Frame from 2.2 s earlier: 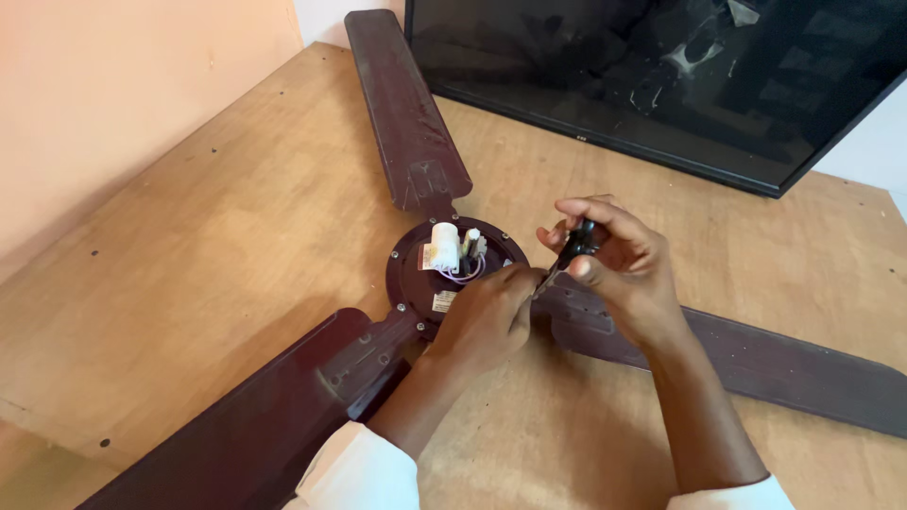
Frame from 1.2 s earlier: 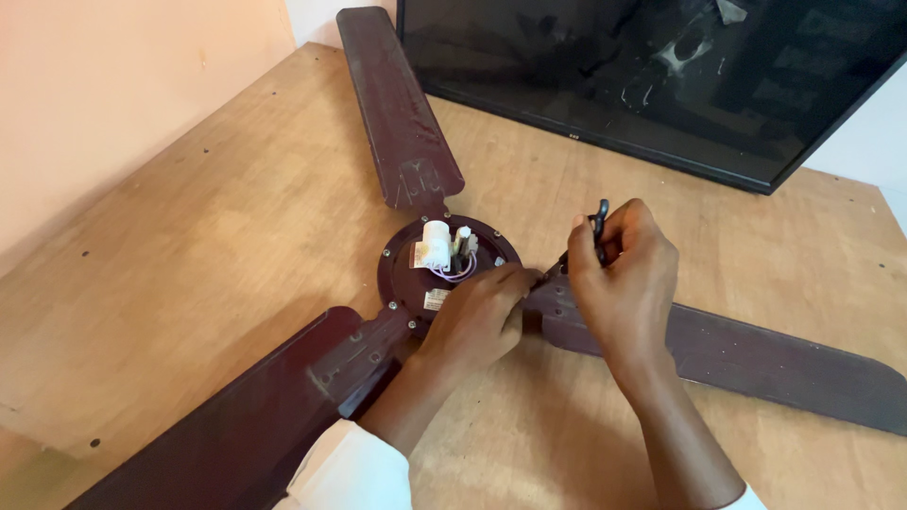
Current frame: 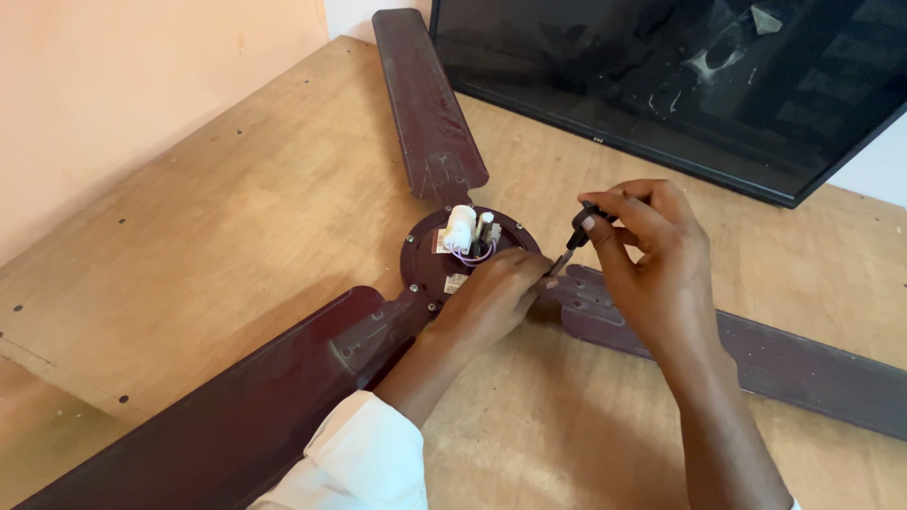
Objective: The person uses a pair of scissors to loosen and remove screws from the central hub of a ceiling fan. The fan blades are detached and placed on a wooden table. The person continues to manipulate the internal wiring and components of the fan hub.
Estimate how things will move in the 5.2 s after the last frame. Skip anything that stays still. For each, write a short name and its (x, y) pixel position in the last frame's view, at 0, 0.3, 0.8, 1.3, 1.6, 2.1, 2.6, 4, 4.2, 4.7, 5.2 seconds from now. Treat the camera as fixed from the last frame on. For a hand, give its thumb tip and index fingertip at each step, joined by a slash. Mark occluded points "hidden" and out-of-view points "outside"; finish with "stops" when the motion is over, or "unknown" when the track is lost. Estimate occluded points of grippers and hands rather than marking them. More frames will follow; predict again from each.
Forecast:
right hand: (589, 216)/(586, 194) (581, 217)/(579, 198) (572, 220)/(578, 203) (579, 236)/(580, 201) (596, 257)/(583, 212) (574, 222)/(586, 205) (607, 237)/(569, 204) (598, 227)/(576, 214) (593, 230)/(574, 214) (563, 230)/(569, 207) (569, 237)/(562, 210)

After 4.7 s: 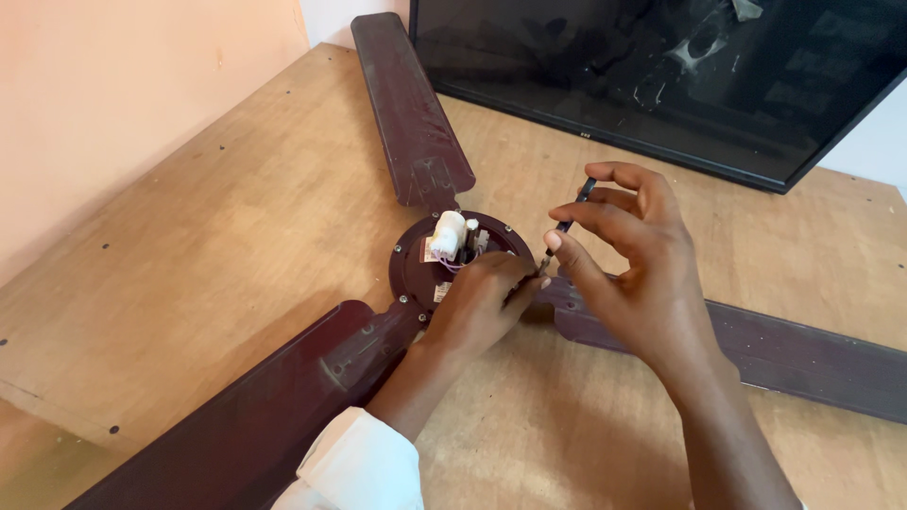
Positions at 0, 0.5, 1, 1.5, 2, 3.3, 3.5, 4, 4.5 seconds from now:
right hand: (547, 237)/(552, 212) (553, 243)/(545, 216) (591, 218)/(576, 188) (561, 227)/(569, 206) (595, 221)/(573, 202) (606, 235)/(567, 202) (602, 230)/(570, 200) (600, 227)/(569, 200) (603, 223)/(573, 192)

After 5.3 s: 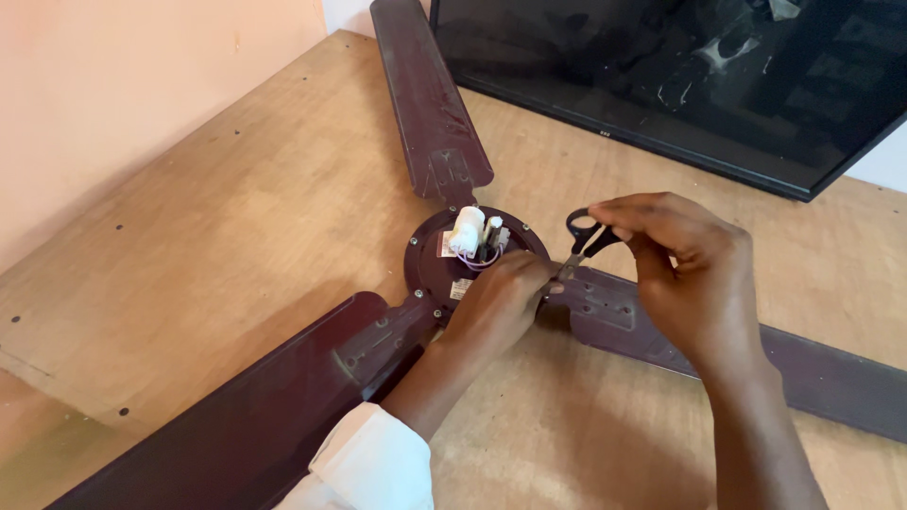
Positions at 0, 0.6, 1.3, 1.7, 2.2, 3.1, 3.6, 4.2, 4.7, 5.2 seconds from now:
black-handled scissors: (584, 245) (581, 245) (594, 244) (593, 235) (601, 237) (591, 234) (582, 239) (591, 238) (586, 237) (584, 235)
left hand: (553, 287)/(559, 275) (554, 290)/(561, 277) (551, 293)/(560, 284) (541, 292)/(562, 279) (536, 293)/(558, 282) (531, 287)/(561, 266) (527, 286)/(559, 260) (536, 283)/(564, 262) (530, 283)/(561, 261) (529, 288)/(562, 261)
right hand: (629, 231)/(599, 209) (623, 227)/(592, 215) (626, 226)/(602, 230) (595, 222)/(602, 208) (634, 215)/(632, 179) (608, 200)/(623, 195) (634, 223)/(601, 201) (629, 236)/(597, 195) (613, 213)/(603, 184) (599, 225)/(602, 199)

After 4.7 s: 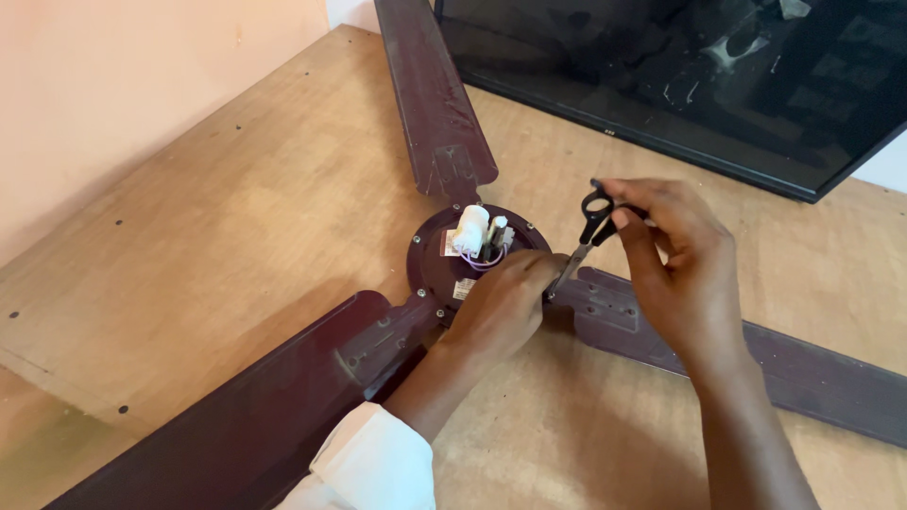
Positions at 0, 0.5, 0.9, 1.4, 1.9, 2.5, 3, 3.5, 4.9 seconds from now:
right hand: (619, 213)/(609, 183) (605, 224)/(608, 199) (633, 209)/(623, 183) (646, 222)/(609, 205) (611, 242)/(606, 222) (666, 225)/(620, 184) (610, 210)/(607, 205) (659, 224)/(618, 190) (644, 213)/(622, 201)

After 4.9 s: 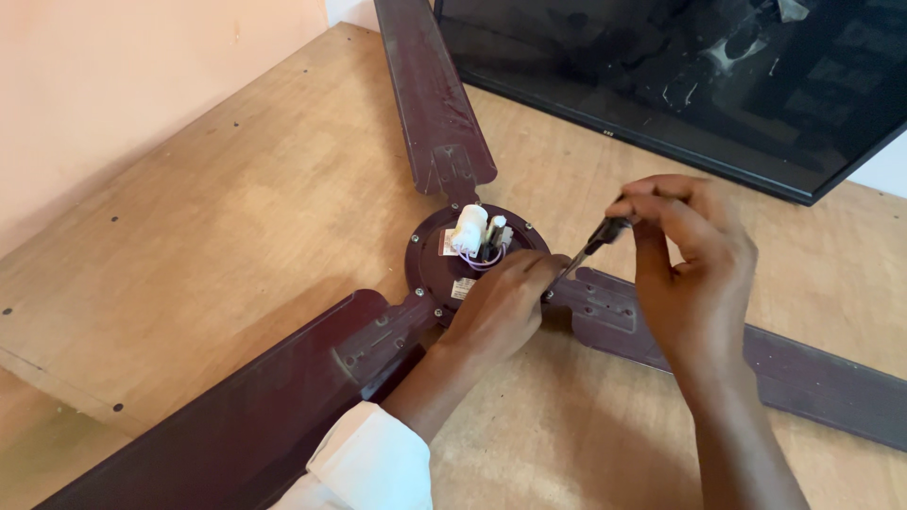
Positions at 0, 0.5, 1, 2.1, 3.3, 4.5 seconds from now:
left hand: (531, 286)/(563, 262) (534, 289)/(565, 263) (536, 286)/(566, 263) (527, 290)/(557, 265) (532, 287)/(559, 265) (521, 302)/(564, 270)
right hand: (644, 214)/(623, 202) (632, 214)/(619, 185) (636, 216)/(614, 210) (634, 210)/(616, 194) (615, 222)/(593, 213) (619, 230)/(633, 204)

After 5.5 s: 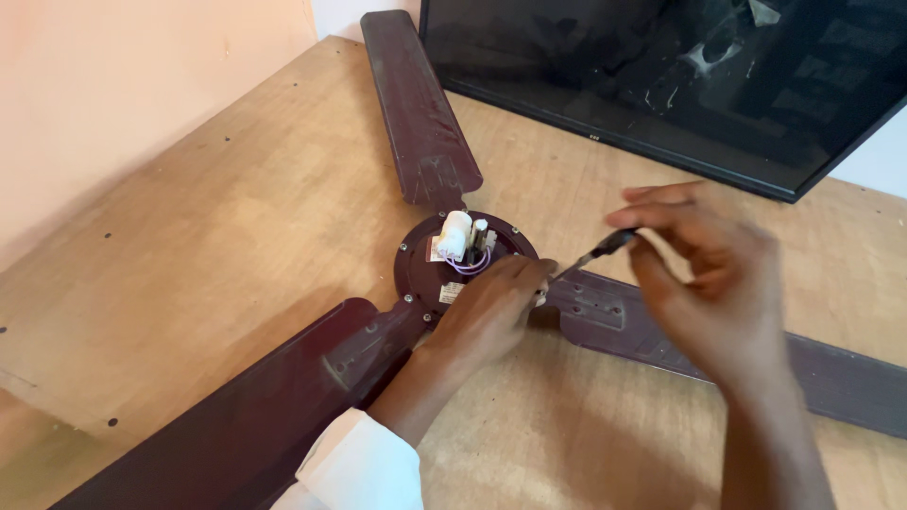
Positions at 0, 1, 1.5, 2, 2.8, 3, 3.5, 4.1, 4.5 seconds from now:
black-handled scissors: (604, 248) (663, 264) (644, 271) (630, 240) (586, 239) (582, 239) (577, 236) (576, 236) (576, 227)
small metal screw: (540, 295) hidden hidden (599, 477) stops
left hand: (522, 298)/(551, 265) (603, 449)/(606, 442) (590, 489)/(597, 483) (608, 396)/(602, 380) (537, 274)/(561, 248) stops
right hand: (641, 246)/(613, 219) (705, 254)/(683, 219) (683, 262)/(654, 223) (659, 232)/(657, 199) (609, 228)/(602, 207) (606, 227)/(596, 206) (601, 223)/(586, 202) (603, 227)/(589, 209) (605, 220)/(586, 199)

